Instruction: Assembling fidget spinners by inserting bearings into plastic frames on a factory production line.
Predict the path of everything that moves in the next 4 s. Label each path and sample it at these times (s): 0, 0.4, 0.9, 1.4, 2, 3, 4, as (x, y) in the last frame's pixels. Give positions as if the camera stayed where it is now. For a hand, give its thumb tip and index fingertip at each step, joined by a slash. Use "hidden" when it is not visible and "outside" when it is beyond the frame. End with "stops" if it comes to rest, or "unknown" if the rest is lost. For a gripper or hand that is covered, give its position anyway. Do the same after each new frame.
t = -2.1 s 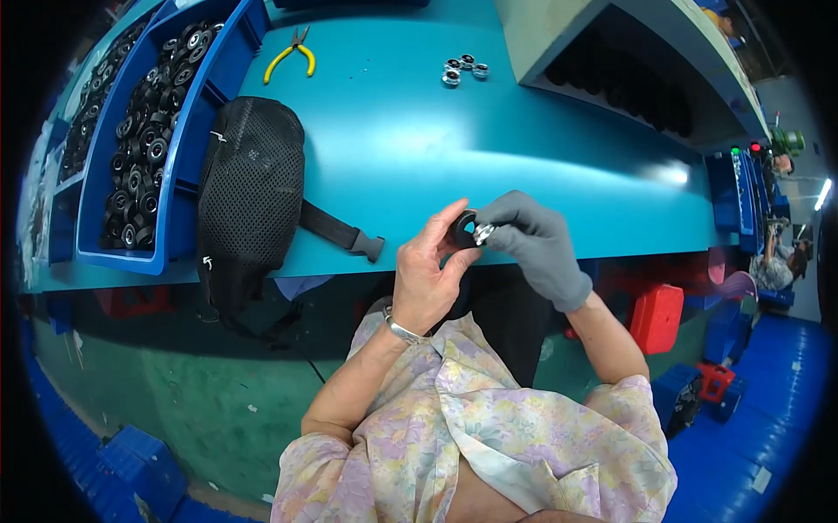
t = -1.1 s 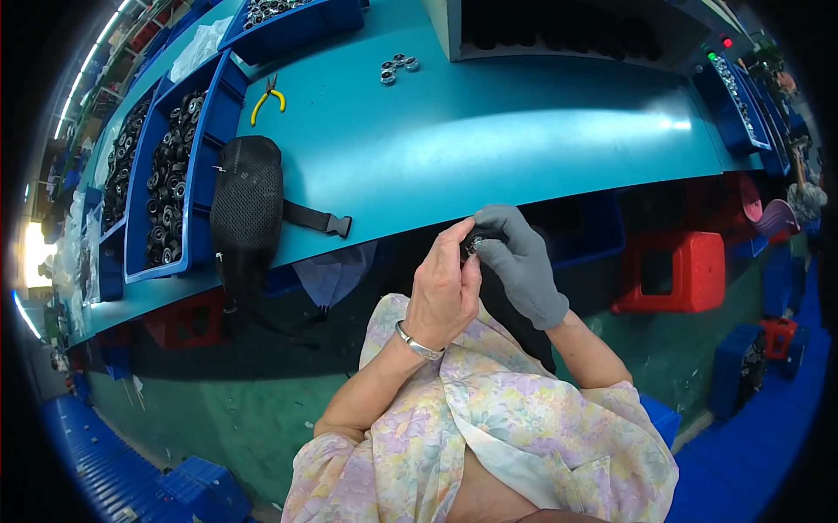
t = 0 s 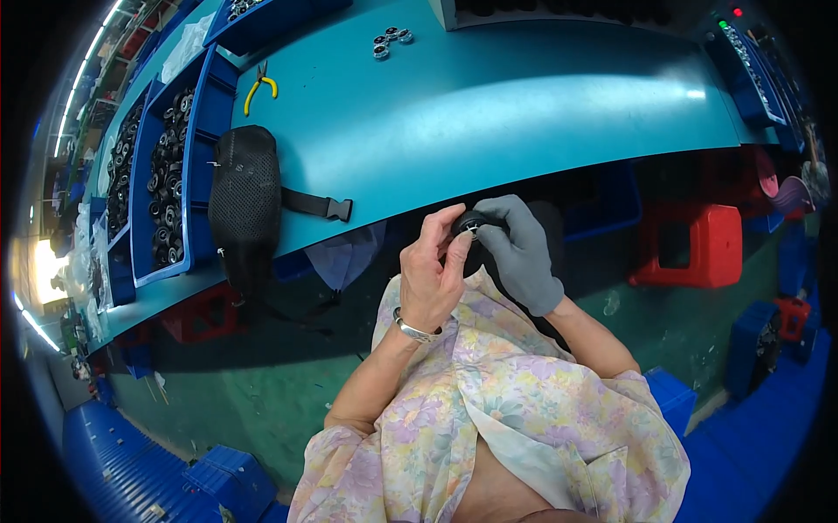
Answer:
black rubber toy tire: (474, 224) (472, 244) (471, 246) (473, 259) (477, 266) (475, 273) (480, 275)
chrome wheel hub: (473, 231) (470, 241) (467, 252) (470, 269) (477, 266) (475, 274) (481, 275)
left hand: (464, 233)/(457, 209) (464, 248)/(461, 233) (460, 249)/(464, 235) (460, 265)/(460, 251) (458, 259)/(473, 264) (457, 261)/(469, 269) (491, 295)/(475, 251)
right hand: (481, 231)/(480, 213) (475, 250)/(472, 234) (476, 253)/(472, 235) (479, 262)/(476, 243) (473, 290)/(475, 245) (480, 268)/(470, 260) (499, 260)/(465, 259)

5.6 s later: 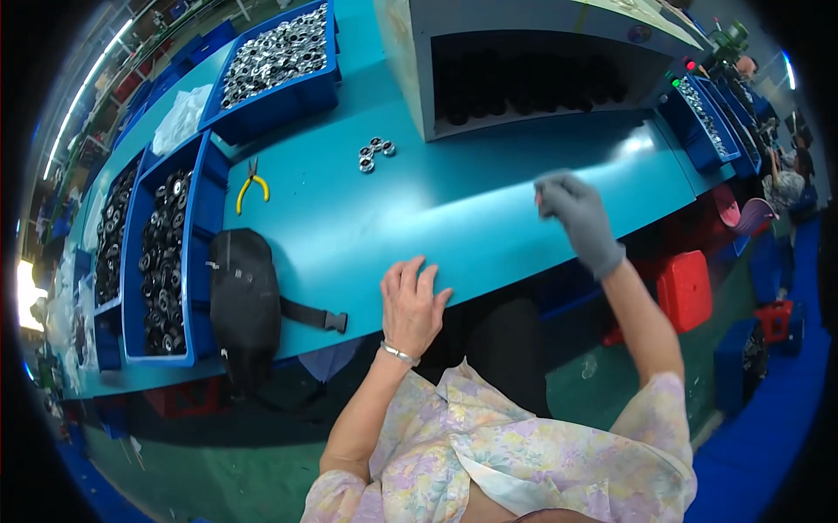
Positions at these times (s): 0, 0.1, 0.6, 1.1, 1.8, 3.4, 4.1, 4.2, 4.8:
black rubber toy tire: hidden hidden hidden hidden (483, 252) (470, 340) (383, 320) (376, 318) (385, 305)
chrome wheel hub: (388, 148) (388, 148) (388, 148) (388, 148) (388, 148) (388, 148) (388, 148) (391, 148) (416, 212)
left hand: (444, 297)/(436, 273) (446, 294)/(439, 270) (449, 303)/(441, 283) (449, 304)/(445, 284) (482, 292)/(453, 245) (482, 353)/(468, 320) (390, 330)/(384, 302) (384, 330)/(378, 302) (381, 315)/(379, 290)
right hand: (546, 207)/(534, 206) (532, 114)/(528, 115) (501, 43)/(501, 31) (500, 45)/(501, 33) (501, 240)/(485, 231) (480, 341)/(458, 341) (401, 160)/(393, 143) (396, 156)/(392, 141) (425, 213)/(421, 206)

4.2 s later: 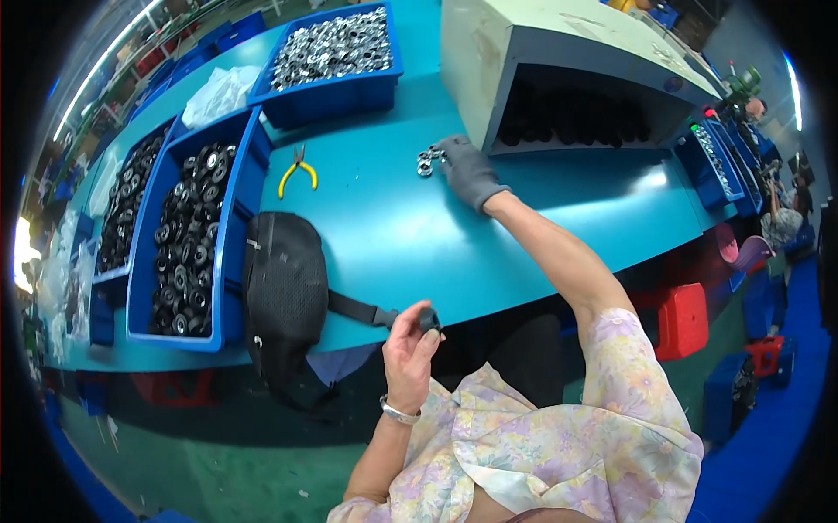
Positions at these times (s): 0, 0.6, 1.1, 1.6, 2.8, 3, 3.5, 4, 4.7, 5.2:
black rubber toy tire: (428, 320) (436, 308) (481, 322) (508, 331) (497, 334) (497, 340) (495, 348) (496, 364) stops
chrome wheel hub: (444, 157) (472, 221) (495, 329) (513, 337) (497, 339) (496, 345) (495, 355) (497, 365) (505, 364) (504, 365)
left hand: (438, 333)/(429, 305) (432, 318)/(429, 294) (480, 330)/(480, 306) (508, 342)/(505, 317) (488, 339)/(486, 316) (490, 347)/(489, 326) (486, 353)/(487, 338) (491, 362)/(489, 353) (494, 354)/(488, 339) (495, 353)/(491, 341)
right hand: (445, 166)/(442, 151) (477, 224)/(473, 217) (499, 328)/(494, 321) (515, 334)/(506, 318) (503, 341)/(502, 324) (500, 349)/(501, 329) (500, 354)/(503, 337) (496, 380)/(494, 349) (496, 385)/(498, 348) (488, 390)/(496, 355)

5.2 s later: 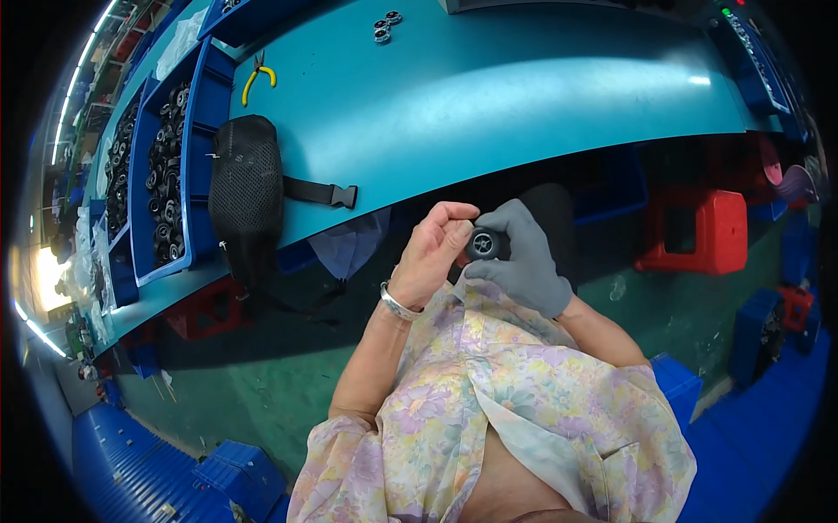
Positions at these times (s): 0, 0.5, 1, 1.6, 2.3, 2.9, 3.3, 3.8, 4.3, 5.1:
chrome wheel hub: (483, 243) (494, 230) (489, 243) (485, 250) hidden hidden hidden hidden hidden hidden
left hand: (474, 228)/(474, 215) (474, 237)/(474, 212) (483, 252)/(486, 232) (469, 237)/(481, 238) (188, 228)/(173, 216) (458, 165)/(451, 140) (460, 166)/(455, 139) (465, 177)/(458, 148) (460, 167)/(452, 139) (493, 235)/(483, 189)
right hand: (471, 275)/(476, 231) (483, 250)/(482, 221) (514, 215)/(471, 244) (493, 254)/(491, 255) (492, 262)/(478, 257) (544, 155)/(540, 153) outside outside outside (492, 213)/(477, 204)

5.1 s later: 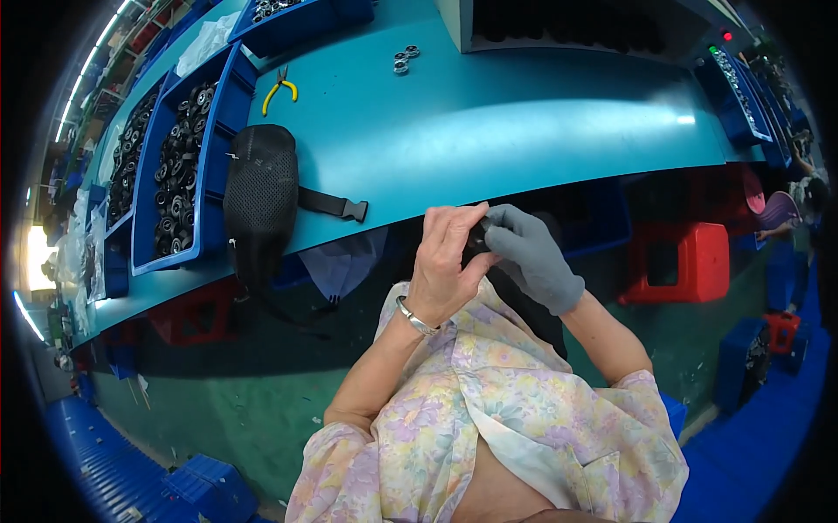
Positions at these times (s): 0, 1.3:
black rubber toy tire: (478, 237) (420, 202)
left hand: (489, 254)/(484, 211) (434, 213)/(415, 188)
right hand: (490, 233)/(476, 226) (424, 102)/(417, 83)

